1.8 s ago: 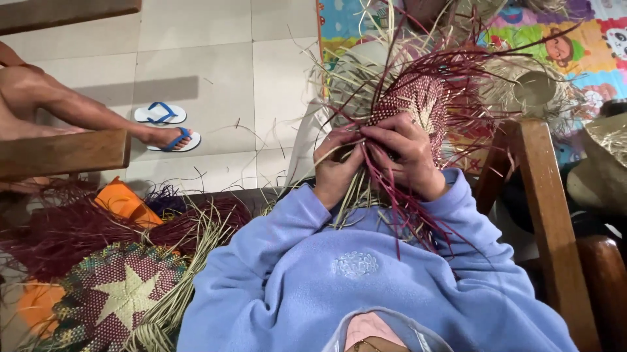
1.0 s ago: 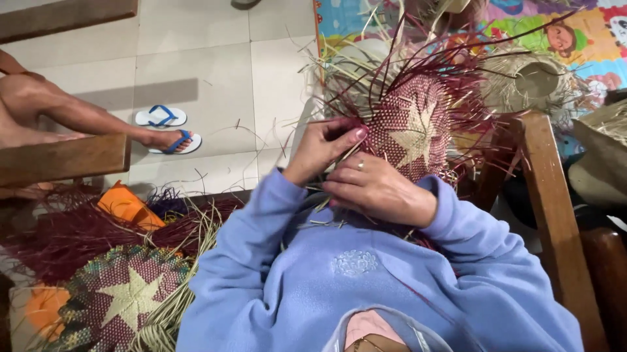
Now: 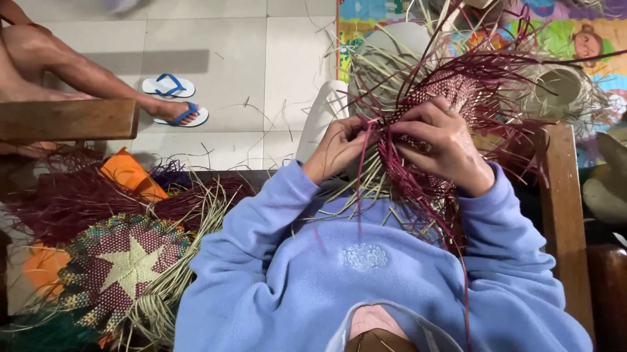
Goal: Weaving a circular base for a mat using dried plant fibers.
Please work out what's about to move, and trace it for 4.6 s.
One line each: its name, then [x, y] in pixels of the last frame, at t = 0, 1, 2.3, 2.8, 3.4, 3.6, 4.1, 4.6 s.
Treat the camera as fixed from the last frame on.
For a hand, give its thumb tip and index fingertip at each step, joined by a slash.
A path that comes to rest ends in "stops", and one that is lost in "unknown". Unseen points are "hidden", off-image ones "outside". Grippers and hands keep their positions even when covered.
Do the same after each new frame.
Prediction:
left hand: [379, 129]/[385, 132] [376, 127]/[374, 122] [379, 132]/[380, 128] [382, 132]/[382, 129] [382, 132]/[384, 127] [377, 130]/[377, 123] [383, 128]/[380, 120] [386, 122]/[385, 119]
right hand: [392, 147]/[390, 129] [389, 122]/[386, 127] [386, 125]/[386, 120] [389, 145]/[382, 137] [388, 126]/[384, 119] [389, 134]/[385, 130] [391, 129]/[385, 118] [359, 174]/[354, 168]

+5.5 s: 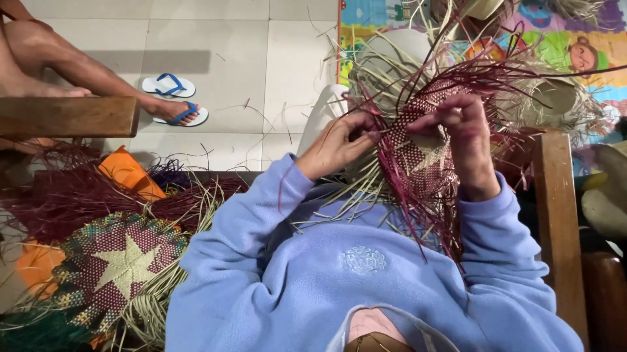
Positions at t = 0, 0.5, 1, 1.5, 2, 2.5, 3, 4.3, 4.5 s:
left hand: [380, 136]/[379, 130] [378, 138]/[379, 135] [373, 135]/[376, 134] [378, 129]/[374, 120] [376, 128]/[381, 127] [380, 131]/[376, 129] [381, 129]/[381, 124] [383, 133]/[385, 125] [384, 129]/[389, 119]
right hand: [458, 107]/[450, 105] [386, 132]/[385, 133] [391, 126]/[386, 122] [386, 128]/[390, 129] [384, 139]/[387, 134] [384, 122]/[384, 119] [387, 142]/[385, 137] [389, 131]/[383, 118] [393, 131]/[393, 122]

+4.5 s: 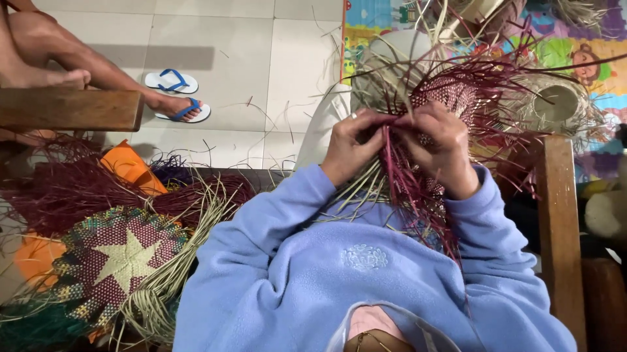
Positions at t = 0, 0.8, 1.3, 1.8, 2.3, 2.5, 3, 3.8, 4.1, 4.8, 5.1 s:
left hand: [389, 129]/[394, 119] [381, 133]/[382, 126] [379, 133]/[383, 126] [377, 125]/[384, 122] [380, 122]/[384, 120] [385, 128]/[386, 119] [383, 128]/[381, 124] [385, 129]/[381, 128] [386, 131]/[385, 128] [391, 126]/[385, 122] [389, 132]/[388, 124]
right hand: [398, 131]/[398, 122] [402, 137]/[398, 121] [391, 127]/[384, 124] [386, 122]/[384, 119] [389, 132]/[384, 128] [392, 139]/[389, 130] [392, 119]/[389, 116] [393, 119]/[393, 114] [392, 127]/[390, 119] [406, 136]/[398, 129] [397, 128]/[392, 115]

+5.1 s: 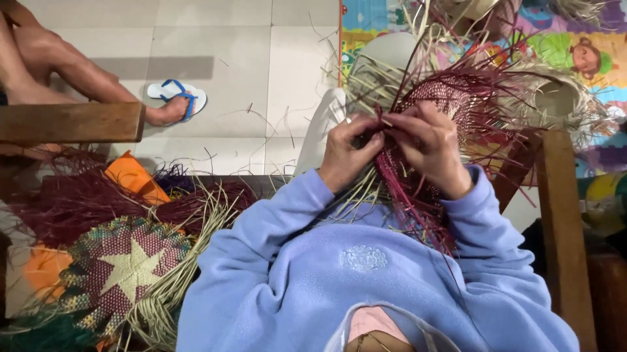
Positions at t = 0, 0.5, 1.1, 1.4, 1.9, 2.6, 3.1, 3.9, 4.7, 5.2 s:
unfinished maroon woven mat with cream star and loose fibers: [426, 139] [435, 138] [420, 141] [417, 140] [413, 140] [417, 137] [417, 139] [420, 137] [421, 139] [425, 133]
left hand: [383, 135]/[382, 128] [380, 131]/[379, 121] [369, 131]/[369, 131] [369, 135]/[368, 135] [365, 128]/[369, 125] [370, 129]/[371, 125] [370, 130]/[365, 128] [371, 127]/[373, 125] [374, 128]/[375, 121] [377, 131]/[382, 120]
right hand: [392, 131]/[386, 119] [342, 199]/[339, 199] [389, 151]/[391, 128] [382, 134]/[375, 130] [375, 126]/[373, 124] [380, 132]/[377, 127] [378, 122]/[379, 117] [383, 149]/[379, 138] [386, 121]/[383, 113] [386, 125]/[383, 116]

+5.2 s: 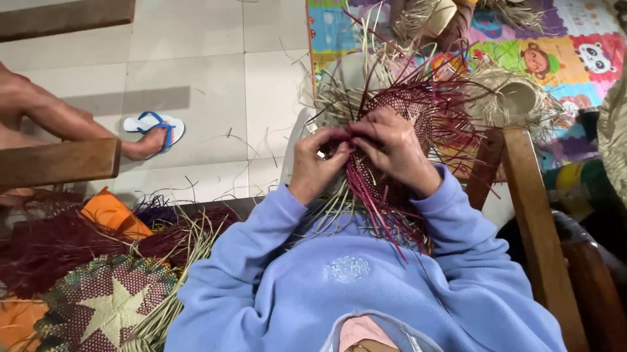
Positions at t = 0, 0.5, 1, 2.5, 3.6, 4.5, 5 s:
left hand: [348, 145]/[351, 134] [349, 144]/[349, 137] [347, 142]/[347, 141] [341, 142]/[337, 142] [346, 148]/[340, 148] [344, 138]/[348, 138] [347, 140]/[340, 146]
right hand: [355, 139]/[352, 130] [353, 133]/[352, 130] [353, 161]/[354, 152] [397, 150]/[373, 141] [348, 140]/[349, 137] [354, 147]/[349, 149] [350, 134]/[351, 130]

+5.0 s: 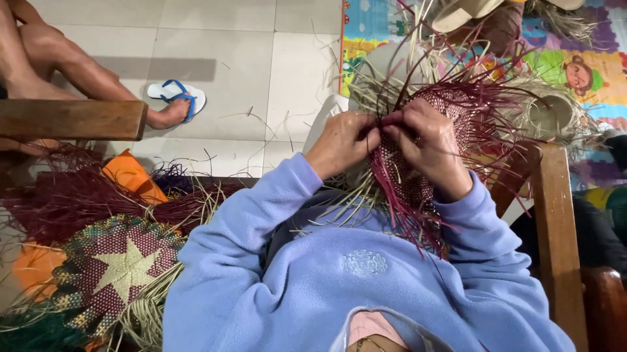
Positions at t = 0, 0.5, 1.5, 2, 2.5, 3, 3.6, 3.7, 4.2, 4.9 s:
unfinished maroon woven mat with cream star and loose fibers: [423, 149] [426, 151] [425, 150] [425, 149] [422, 148] [428, 146] [428, 147] [427, 146] [437, 146] [432, 146]
left hand: [380, 132]/[372, 137] [381, 131]/[376, 130] [382, 132]/[385, 132] [386, 131]/[386, 126] [387, 132]/[386, 128] [383, 132]/[383, 136] [383, 135]/[385, 126] [384, 137]/[386, 128] [388, 129]/[388, 122] [374, 134]/[366, 135]
right hand: [386, 126]/[388, 122] [388, 130]/[389, 124] [396, 130]/[394, 127] [391, 125]/[394, 115] [393, 118]/[392, 114] [389, 152]/[385, 148] [393, 137]/[390, 122] [391, 134]/[388, 124] [349, 178]/[348, 172] [362, 281]/[334, 276]

